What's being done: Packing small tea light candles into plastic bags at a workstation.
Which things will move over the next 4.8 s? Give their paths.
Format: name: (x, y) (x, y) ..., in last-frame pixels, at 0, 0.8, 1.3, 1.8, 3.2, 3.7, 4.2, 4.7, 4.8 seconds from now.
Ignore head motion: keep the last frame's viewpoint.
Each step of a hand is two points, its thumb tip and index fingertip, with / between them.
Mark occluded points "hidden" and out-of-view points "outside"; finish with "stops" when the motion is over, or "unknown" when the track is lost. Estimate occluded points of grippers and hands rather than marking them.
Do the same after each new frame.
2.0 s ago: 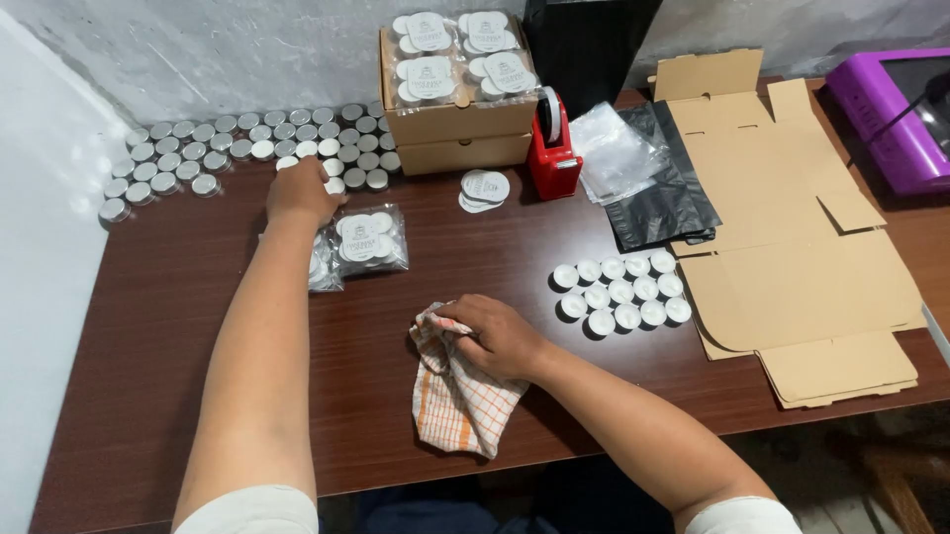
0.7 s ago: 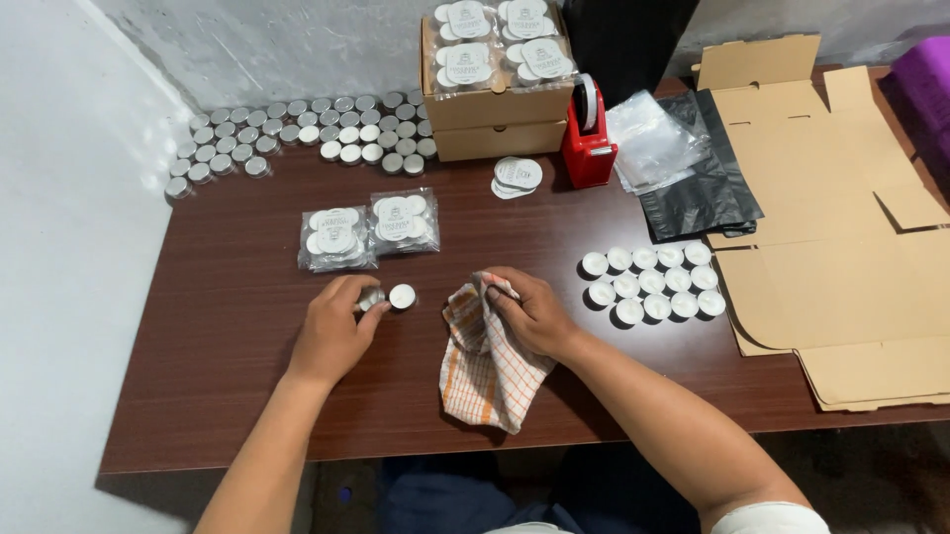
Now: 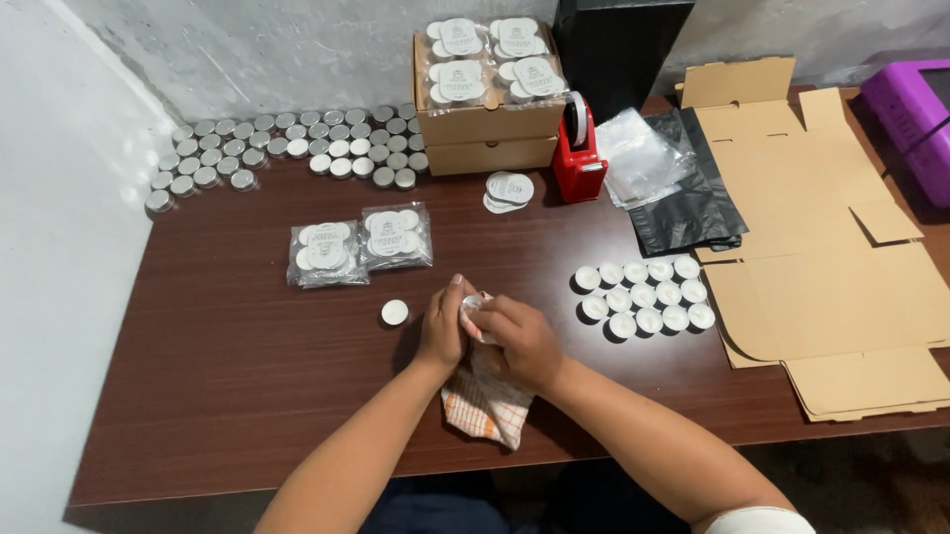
right hand: (470, 333)/(467, 321) (480, 316)/(482, 310) (478, 320)/(480, 310) (475, 336)/(479, 327) (467, 345)/(465, 339) (477, 333)/(475, 323) (478, 337)/(475, 332) (474, 332)/(475, 329) (476, 324)/(477, 321)

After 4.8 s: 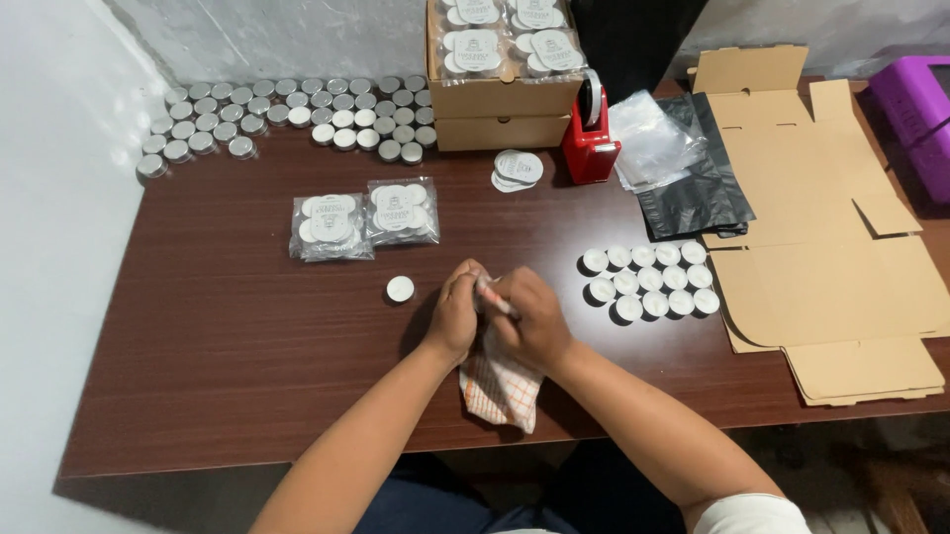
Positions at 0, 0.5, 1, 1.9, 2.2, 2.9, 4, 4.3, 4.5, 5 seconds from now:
orange and white checkered cloth: (499, 383) (505, 369) (505, 377) (504, 380) (499, 387) (519, 392) (508, 408) (508, 408) (515, 409) (516, 403)
white tea light candle: (479, 289) (459, 284) (480, 298) hidden hidden (450, 292) (601, 316) (603, 316) (605, 313) (603, 308)
left hand: (474, 271)/(489, 287) (457, 258)/(470, 275) (478, 269)/(504, 295) (475, 268)/(500, 258) (482, 289)/(490, 245) (464, 287)/(460, 285) (597, 334)/(605, 303) (596, 335)/(601, 303) (591, 325)/(595, 303) (562, 300)/(550, 290)
right hand: (488, 301)/(489, 299) (504, 283)/(500, 284) (493, 291)/(488, 283) (488, 297)/(482, 276) (484, 303)/(474, 312) (492, 292)/(489, 307) (530, 325)/(535, 310) (541, 333)/(545, 318) (501, 316)/(504, 299) (492, 318)/(491, 301)

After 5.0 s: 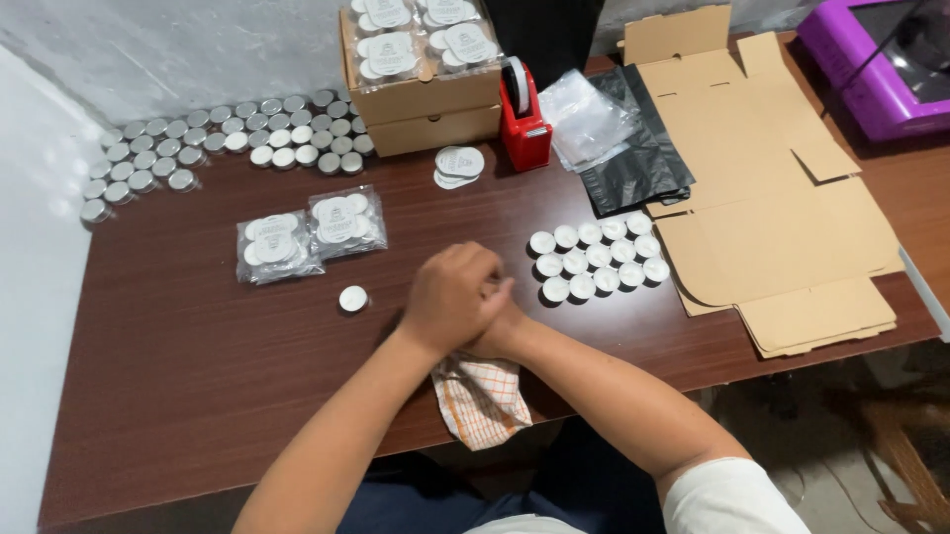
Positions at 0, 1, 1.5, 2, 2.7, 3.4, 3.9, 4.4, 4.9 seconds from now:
orange and white checkered cloth: (479, 395) (465, 380) (465, 387) (465, 388) (465, 380) (464, 368) stops
white tea light candle: (352, 298) (431, 281) (428, 288) (427, 289) (426, 291) (424, 276) (430, 281) stops
left hand: (509, 287)/(496, 280) (407, 254)/(441, 279) (408, 265)/(437, 289) (410, 267)/(436, 293) (411, 269)/(433, 293) (412, 259)/(427, 261) (443, 294)/(431, 259) stops
right hand: (447, 314)/(444, 298) (430, 300)/(424, 288) (426, 313)/(422, 304) (425, 313)/(421, 306) (434, 297)/(431, 290) (442, 280)/(429, 266) (444, 284)/(431, 275) stops

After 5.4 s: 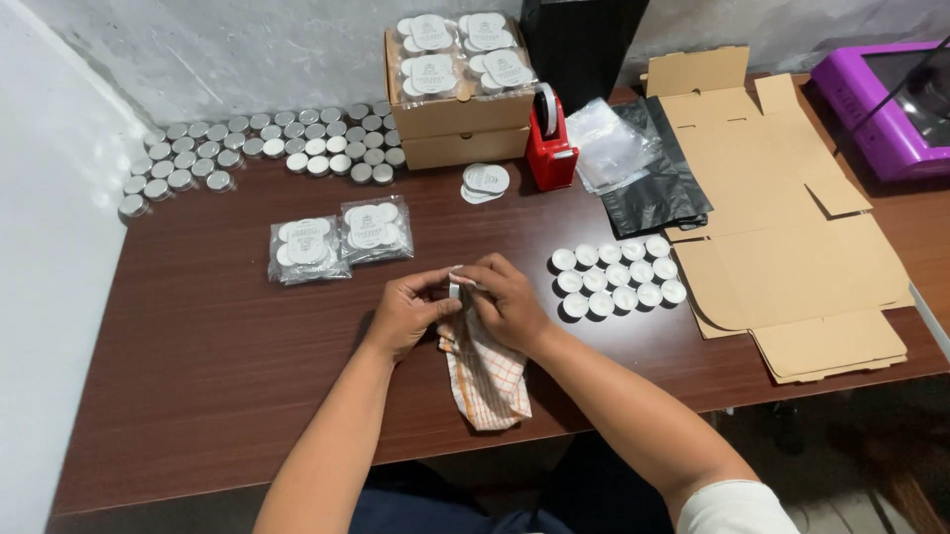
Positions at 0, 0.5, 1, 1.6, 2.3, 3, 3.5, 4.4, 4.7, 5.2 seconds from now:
white tea light candle: (454, 291) (437, 270) (443, 271) (444, 275) (451, 283) (462, 293) (461, 291) (461, 293) (475, 288) (605, 272)
left hand: (464, 304)/(454, 268) (443, 278)/(437, 251) (438, 270)/(444, 258) (441, 279)/(445, 262) (453, 288)/(455, 268) (467, 296)/(470, 278) (467, 292)/(470, 276) (466, 306)/(448, 263) (475, 330)/(454, 264) (470, 327)/(474, 294)
right hand: (474, 284)/(455, 275) (465, 298)/(447, 278) (458, 299)/(443, 286) (464, 301)/(451, 289) (468, 298)/(456, 285) (473, 282)/(465, 273) (473, 283)/(465, 274) (459, 306)/(450, 280) (472, 303)/(469, 268) (600, 280)/(603, 264)

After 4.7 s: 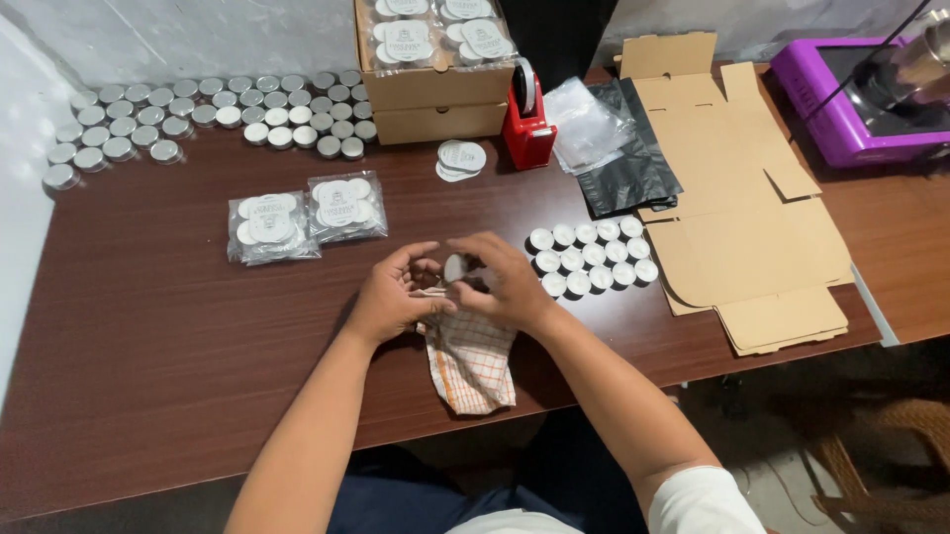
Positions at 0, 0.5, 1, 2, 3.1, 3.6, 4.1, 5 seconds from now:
orange and white checkered cloth: (471, 356) (471, 341) (385, 353) (349, 364) (298, 330) stops
white tea light candle: (456, 268) (582, 252) (583, 254) (583, 254) (583, 254) (583, 254) (583, 254) (565, 236)
small clear plastic bag: hidden hidden (579, 121) (590, 123) (459, 280) (467, 253) (437, 244) (433, 235)
left hand: (456, 310)/(432, 243) (451, 308)/(454, 274) (349, 293)/(359, 292) (311, 295)/(337, 296) (427, 247)/(429, 255) (435, 269)/(426, 243) (439, 258)/(420, 245) (442, 279)/(443, 272)
right hand: (453, 283)/(450, 247) (578, 260)/(581, 244) (592, 160)/(588, 127) (626, 122)/(623, 111) (487, 245)/(482, 233) (498, 238)/(509, 207) (464, 282)/(459, 259) (554, 246)/(558, 223)

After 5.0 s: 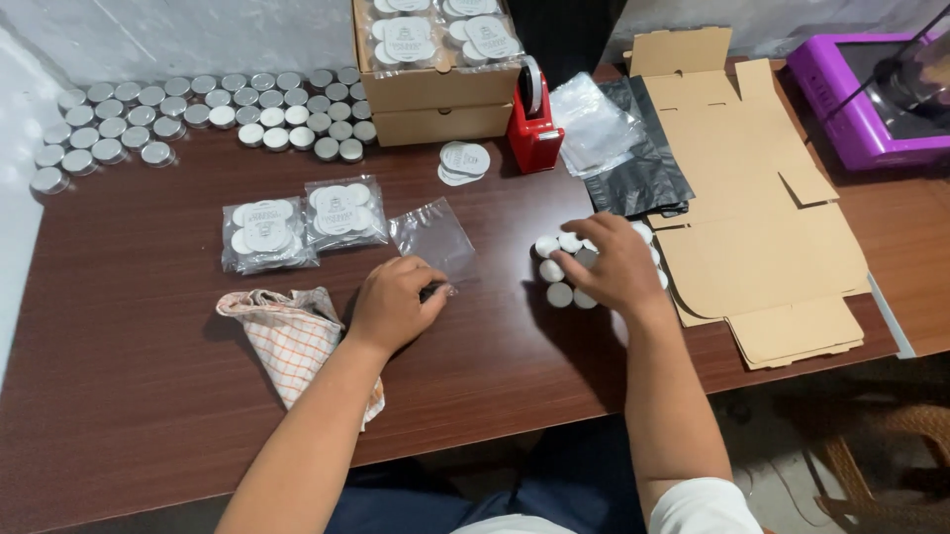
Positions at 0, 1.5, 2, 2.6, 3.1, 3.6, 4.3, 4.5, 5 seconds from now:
white tea light candle: (570, 242) (469, 278) (470, 281) (466, 288) (470, 282) (475, 281) (492, 282) (467, 294) (472, 279)
right hand: (559, 254)/(564, 231) (468, 289)/(470, 283) (472, 297)/(467, 289) (465, 306)/(462, 300) (471, 294)/(476, 288) (469, 294)/(470, 276) (485, 295)/(483, 271) (465, 310)/(463, 292) (474, 293)/(478, 283)

